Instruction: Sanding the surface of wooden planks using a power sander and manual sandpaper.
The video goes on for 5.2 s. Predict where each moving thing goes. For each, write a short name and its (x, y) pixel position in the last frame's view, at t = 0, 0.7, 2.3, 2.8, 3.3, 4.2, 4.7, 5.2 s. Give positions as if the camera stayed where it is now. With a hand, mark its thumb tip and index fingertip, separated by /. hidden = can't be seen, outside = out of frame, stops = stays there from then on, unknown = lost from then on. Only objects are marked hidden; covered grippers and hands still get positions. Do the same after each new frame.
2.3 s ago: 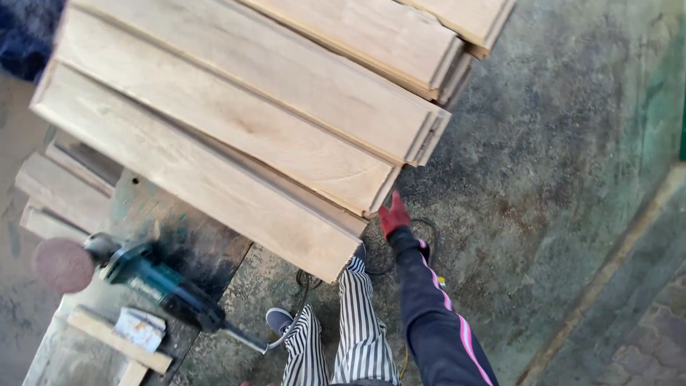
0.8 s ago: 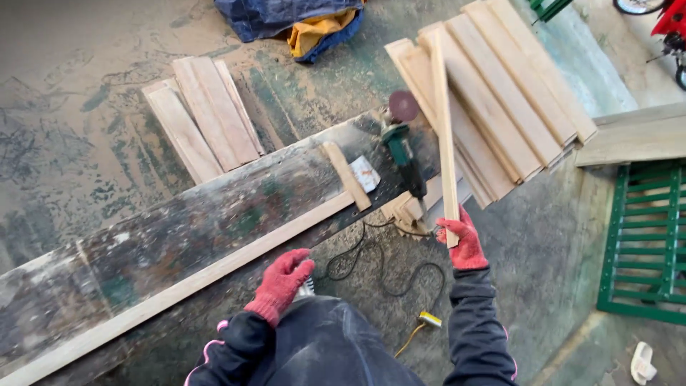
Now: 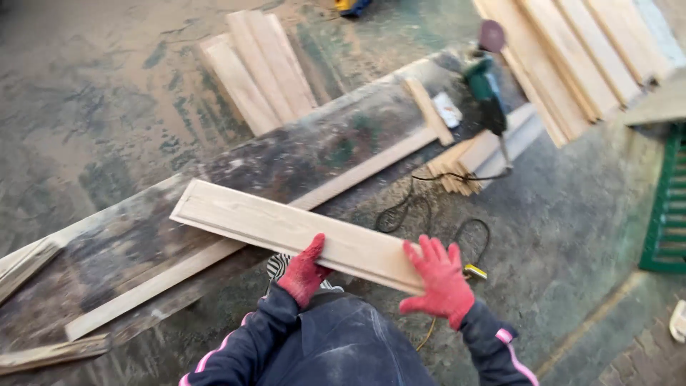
light wooden plank with grooved edges: (305, 236) (190, 283) (90, 314) (188, 261) (163, 269) (143, 320) stops
teal and silver power sander: (486, 91) hidden (494, 113) hidden hidden outside outside outside
left hand: (318, 240)/(325, 240) (212, 275)/(241, 284) (239, 236)/(217, 241) (261, 227)/(235, 206) (224, 249)/(202, 222) outside outside outside
right hand: (403, 310)/(406, 242) (302, 268)/(267, 229) (488, 134)/(509, 127) unknown

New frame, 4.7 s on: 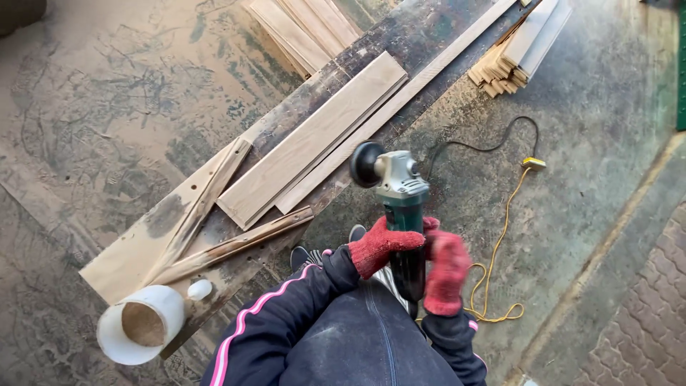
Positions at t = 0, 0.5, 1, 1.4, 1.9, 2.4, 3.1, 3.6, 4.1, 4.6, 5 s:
teal and silver power sander: (403, 214) (422, 215) (448, 192) (413, 180) (340, 186) (335, 182) (324, 189) (303, 201) (348, 168) (366, 155) (328, 185)
left hand: (426, 240)/(433, 220) (440, 248)/(435, 215) (490, 213)/(462, 182) (435, 203)/(436, 181) (363, 180)/(351, 181) (355, 176)/(342, 178) (343, 179)/(330, 183) (321, 187)/(312, 192) (364, 162)/(350, 163) (403, 164)/(379, 157) (365, 190)/(342, 182)
right hand: (433, 242)/(432, 231) (411, 227)/(441, 188) (440, 189)/(465, 159) (442, 230)/(420, 203) (355, 234)/(363, 209) (351, 228)/(359, 205) (344, 236)/(347, 207) (325, 249)/(327, 218) (365, 213)/(368, 190) (380, 199)/(385, 187) (348, 228)/(348, 211)

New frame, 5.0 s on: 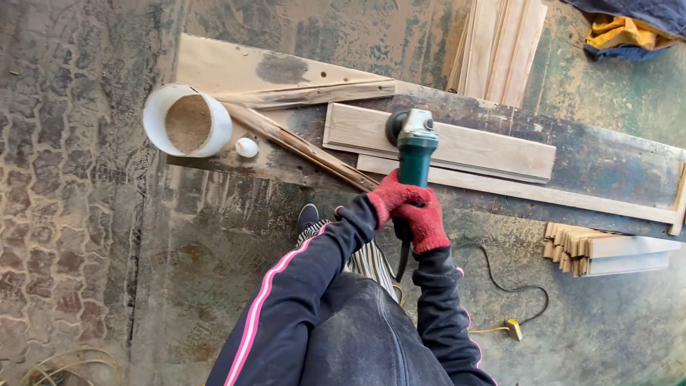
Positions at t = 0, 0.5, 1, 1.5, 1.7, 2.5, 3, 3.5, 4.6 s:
teal and silver power sander: (414, 165) (414, 167) (412, 175) (409, 160) (376, 155) (352, 157) (353, 148) (441, 173) (380, 167)
left hand: (437, 198)/(420, 175) (429, 198)/(415, 177) (433, 207)/(417, 185) (428, 190)/(413, 172) (398, 184)/(383, 166) (379, 181)/(369, 166) (377, 175)/(365, 158) (451, 204)/(443, 184) (401, 195)/(389, 176)
right hand: (392, 209)/(404, 199) (397, 209)/(406, 197) (396, 216)/(411, 205) (389, 204)/(400, 192) (362, 202)/(374, 188) (339, 200)/(353, 183) (346, 193)/(360, 176) (411, 208)/(421, 197) (360, 213)/(373, 197)

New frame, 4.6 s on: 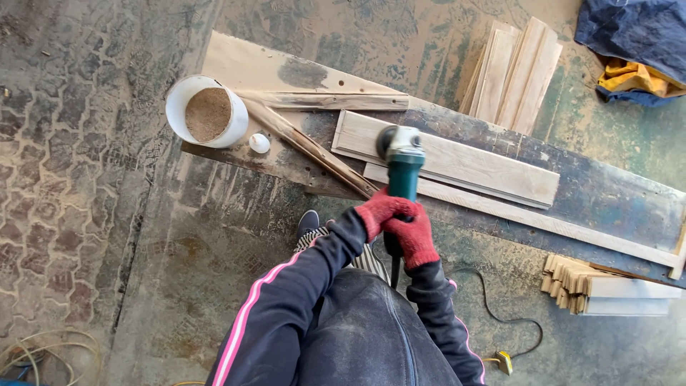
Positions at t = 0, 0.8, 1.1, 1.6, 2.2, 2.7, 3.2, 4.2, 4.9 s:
teal and silver power sander: (402, 181) (369, 172) (369, 173) (403, 175) (441, 187) (448, 186) (492, 196) (441, 193) (420, 190)
left hand: (420, 211)/(409, 192) (384, 204)/(378, 193) (386, 201)/(377, 188) (411, 203)/(405, 187) (449, 210)/(444, 195) (461, 208)/(449, 192) (506, 216)/(492, 202) (454, 215)/(443, 200) (439, 212)/(426, 199)
right hand: (378, 224)/(392, 210) (355, 214)/(380, 182) (354, 214)/(377, 184) (379, 213)/(393, 203) (415, 221)/(430, 208) (427, 228)/(442, 213) (462, 233)/(478, 222) (410, 232)/(429, 219) (392, 233)/(411, 219)

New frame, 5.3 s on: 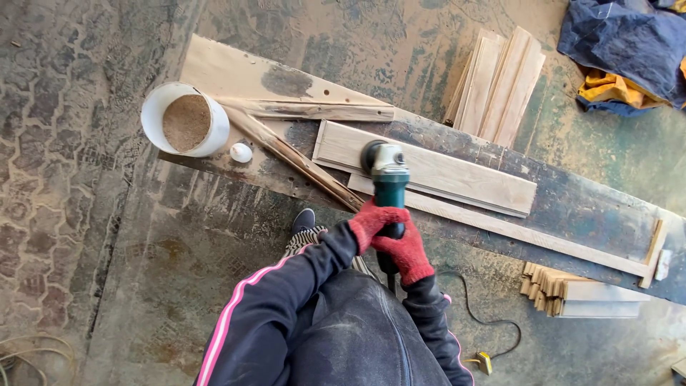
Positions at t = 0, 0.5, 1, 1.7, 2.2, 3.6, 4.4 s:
teal and silver power sander: (389, 194) (445, 195) (361, 172) (436, 193) (369, 184) (455, 195) (386, 192)
left hand: (413, 217)/(398, 202) (457, 219)/(447, 204) (382, 192)/(371, 182) (452, 216)/(441, 200) (392, 205)/(379, 190) (469, 220)/(457, 203) (411, 212)/(397, 199)
right hand: (364, 237)/(383, 221) (406, 235)/(426, 225) (342, 219)/(359, 201) (399, 234)/(418, 223) (348, 232)/(366, 215) (418, 230)/(436, 222) (364, 233)/(383, 213)

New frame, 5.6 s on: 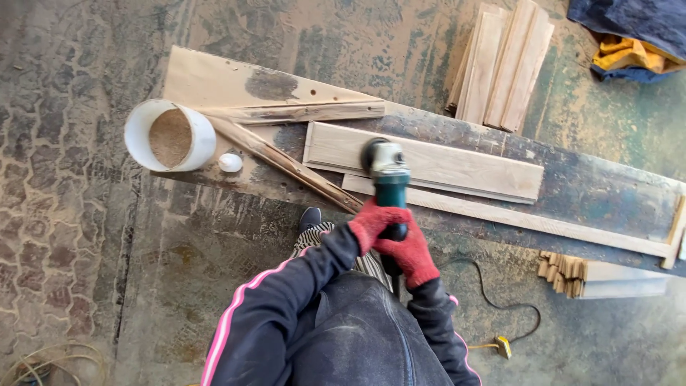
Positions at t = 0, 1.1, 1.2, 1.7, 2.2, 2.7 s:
teal and silver power sander: (390, 194) (394, 181) (419, 185) (376, 177) (395, 185) (432, 193)
left hand: (414, 215)/(403, 202) (417, 203)/(406, 190) (439, 210)/(427, 194) (398, 197)/(387, 184) (414, 205)/(403, 193) (450, 219)/(438, 203)
right hand: (365, 240)/(383, 220) (369, 229)/(386, 212) (390, 231)/(408, 216) (350, 224)/(369, 206) (370, 225)/(387, 207) (400, 235)/(418, 224)

